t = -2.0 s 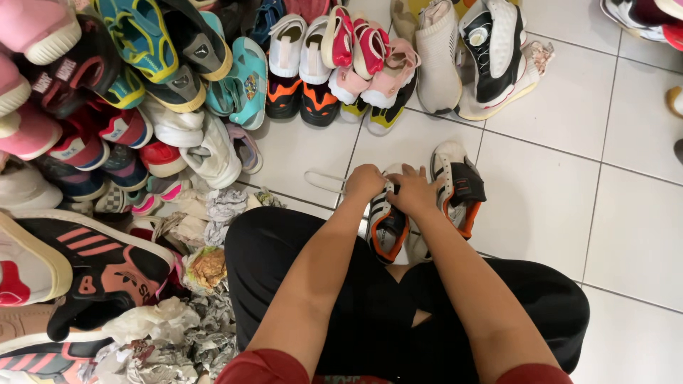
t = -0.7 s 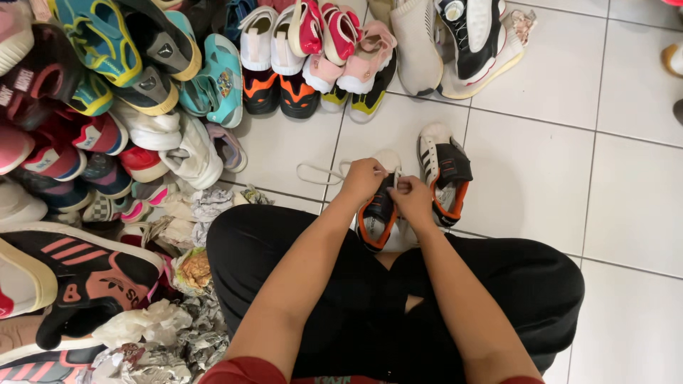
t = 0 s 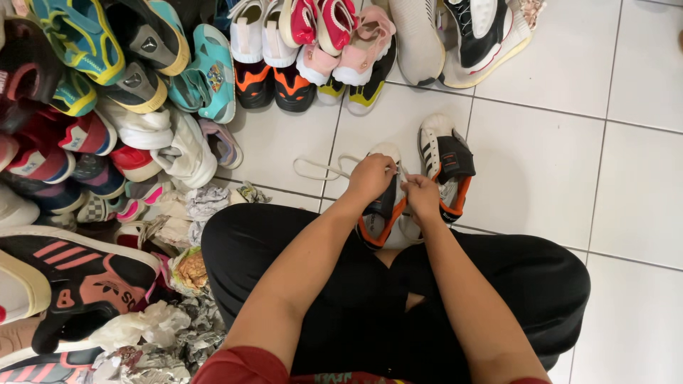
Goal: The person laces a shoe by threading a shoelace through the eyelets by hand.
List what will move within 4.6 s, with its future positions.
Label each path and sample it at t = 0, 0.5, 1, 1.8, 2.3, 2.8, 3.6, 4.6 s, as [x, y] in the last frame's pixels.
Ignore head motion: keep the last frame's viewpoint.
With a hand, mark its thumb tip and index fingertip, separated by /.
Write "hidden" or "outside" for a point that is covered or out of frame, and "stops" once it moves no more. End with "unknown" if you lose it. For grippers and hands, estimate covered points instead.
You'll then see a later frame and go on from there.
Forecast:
white shoelace: [344, 167] [344, 168] [398, 176] [416, 186] [403, 180] [409, 185] [444, 211] [412, 215]
left hand: [391, 170]/[392, 171] [394, 173]/[394, 172] [400, 182]/[402, 170] [399, 183]/[395, 150] [391, 171]/[378, 155] [400, 190]/[404, 166] [396, 190]/[386, 147] [405, 218]/[425, 178]
right hand: [403, 186]/[404, 177] [404, 181]/[400, 172] [416, 178]/[411, 181] [439, 182]/[433, 170] [413, 181]/[411, 180] [419, 184]/[416, 186] [477, 223]/[473, 227] [414, 242]/[402, 219]

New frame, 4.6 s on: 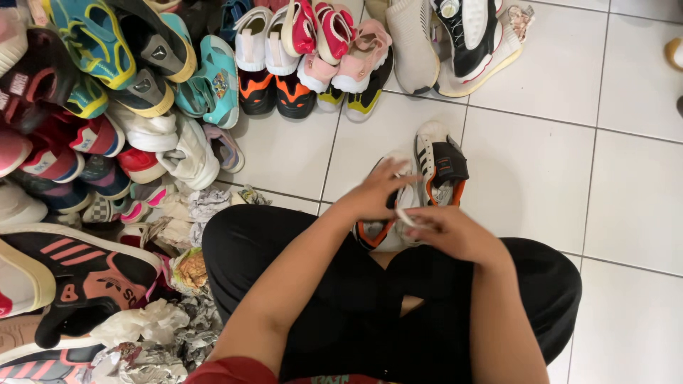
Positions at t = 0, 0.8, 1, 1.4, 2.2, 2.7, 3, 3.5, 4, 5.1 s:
white shoelace: [407, 215] [407, 252] [408, 258] [394, 257] [433, 188] [395, 204] [408, 192] [486, 239] [393, 201] [389, 197]
left hand: [401, 220]/[420, 181] [426, 351]/[407, 341] [421, 358]/[416, 356] [411, 332]/[394, 339] [416, 249]/[424, 241] [388, 182]/[395, 184] [332, 163]/[335, 163] [413, 243]/[410, 251] [386, 183]/[380, 174] [378, 180]/[382, 175]
right hand: [409, 240]/[396, 218] [401, 195]/[416, 177] [406, 199]/[407, 200] [411, 200]/[412, 201] [475, 175]/[456, 173] [399, 223]/[398, 239] [478, 211]/[473, 227] outside [399, 193]/[397, 183] [393, 182]/[394, 183]

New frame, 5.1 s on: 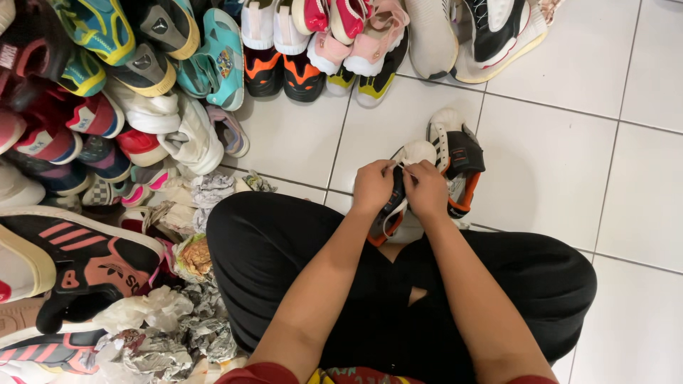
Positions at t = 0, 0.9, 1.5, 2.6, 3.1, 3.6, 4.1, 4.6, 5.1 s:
white shoelace: [400, 187] [397, 174] [393, 168] [354, 177] [394, 174] [324, 148] [351, 162] [347, 161] [337, 159]
left hand: [389, 168]/[393, 164] [391, 171]/[392, 155] [394, 168]/[392, 162] [313, 133]/[305, 125] [396, 157]/[392, 164] [268, 125]/[276, 131] [359, 151]/[338, 134] [393, 166]/[395, 163] [391, 163]/[389, 164]
right hand: [405, 171]/[405, 172] [402, 173]/[403, 170] [400, 172]/[399, 167] [402, 185]/[396, 181] [400, 189]/[394, 185] [396, 189]/[389, 181] [397, 185]/[390, 182] [409, 170]/[405, 167] [406, 162]/[406, 166]

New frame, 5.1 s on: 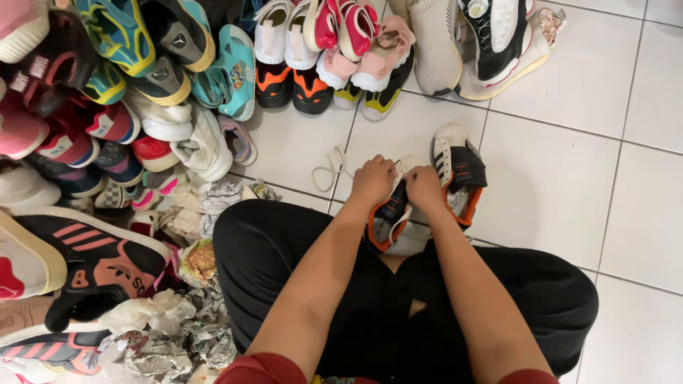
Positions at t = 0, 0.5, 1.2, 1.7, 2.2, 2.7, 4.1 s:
white shoelace: [341, 169] [340, 171] [362, 174] [349, 158] [375, 171] [413, 190] [388, 161]
left hand: [393, 174]/[391, 175] [383, 182]/[383, 182] [351, 167]/[345, 178] [314, 144]/[315, 150] [335, 156]/[336, 163] [391, 193]/[391, 202] [300, 154]/[300, 153]
right hand: [409, 174]/[409, 178] [388, 188]/[411, 189] [398, 193]/[412, 200] [421, 196]/[423, 201] [453, 188]/[452, 188] [437, 184]/[427, 183] [482, 171]/[478, 168]

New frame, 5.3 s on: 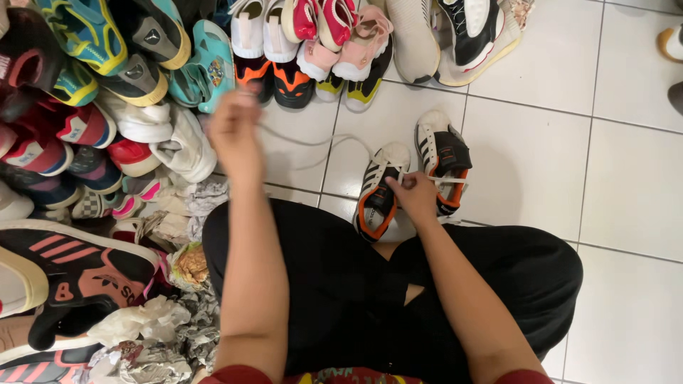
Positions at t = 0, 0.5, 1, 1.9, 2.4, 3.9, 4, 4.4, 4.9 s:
white shoelace: [326, 143] [361, 157] [362, 161] [366, 155] [396, 178] [404, 180] [410, 178] [493, 186] [522, 208]
left hand: [251, 96]/[253, 100] [394, 173]/[396, 173] [391, 179]/[391, 181] [391, 177]/[392, 179] [394, 184]/[396, 178] [391, 185]/[393, 178] [391, 185]/[392, 176] [390, 186]/[395, 181] [390, 186]/[392, 165]
right hand: [387, 180]/[405, 180] [403, 183]/[404, 180] [401, 183]/[403, 178] [403, 183]/[402, 179] [403, 182]/[403, 181] [456, 173]/[456, 172] [466, 173]/[468, 171] outside outside

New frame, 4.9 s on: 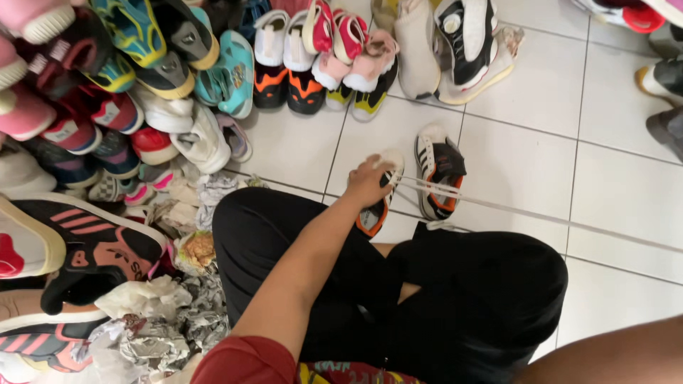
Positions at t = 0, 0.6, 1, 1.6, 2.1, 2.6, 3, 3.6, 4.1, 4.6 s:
white shoelace: [512, 210] [402, 184] [401, 183] [416, 181] [452, 170] [499, 178] [403, 189] [414, 184] [402, 183] [412, 181]
left hand: [391, 187]/[393, 168] [385, 178]/[387, 170] [383, 173]/[384, 174] [378, 177]/[374, 166] [376, 175]/[374, 166] [378, 176]/[376, 168] [403, 162]/[412, 181] [398, 181]/[397, 175] [400, 183]/[405, 179] [387, 184]/[374, 171]
right hand: [665, 251]/[658, 252] [401, 188]/[403, 185] [402, 187]/[400, 189] [422, 171]/[416, 173] [523, 160]/[509, 153] outside [411, 183]/[405, 191] [429, 191]/[426, 207] [401, 189]/[402, 181] [424, 175]/[427, 172]

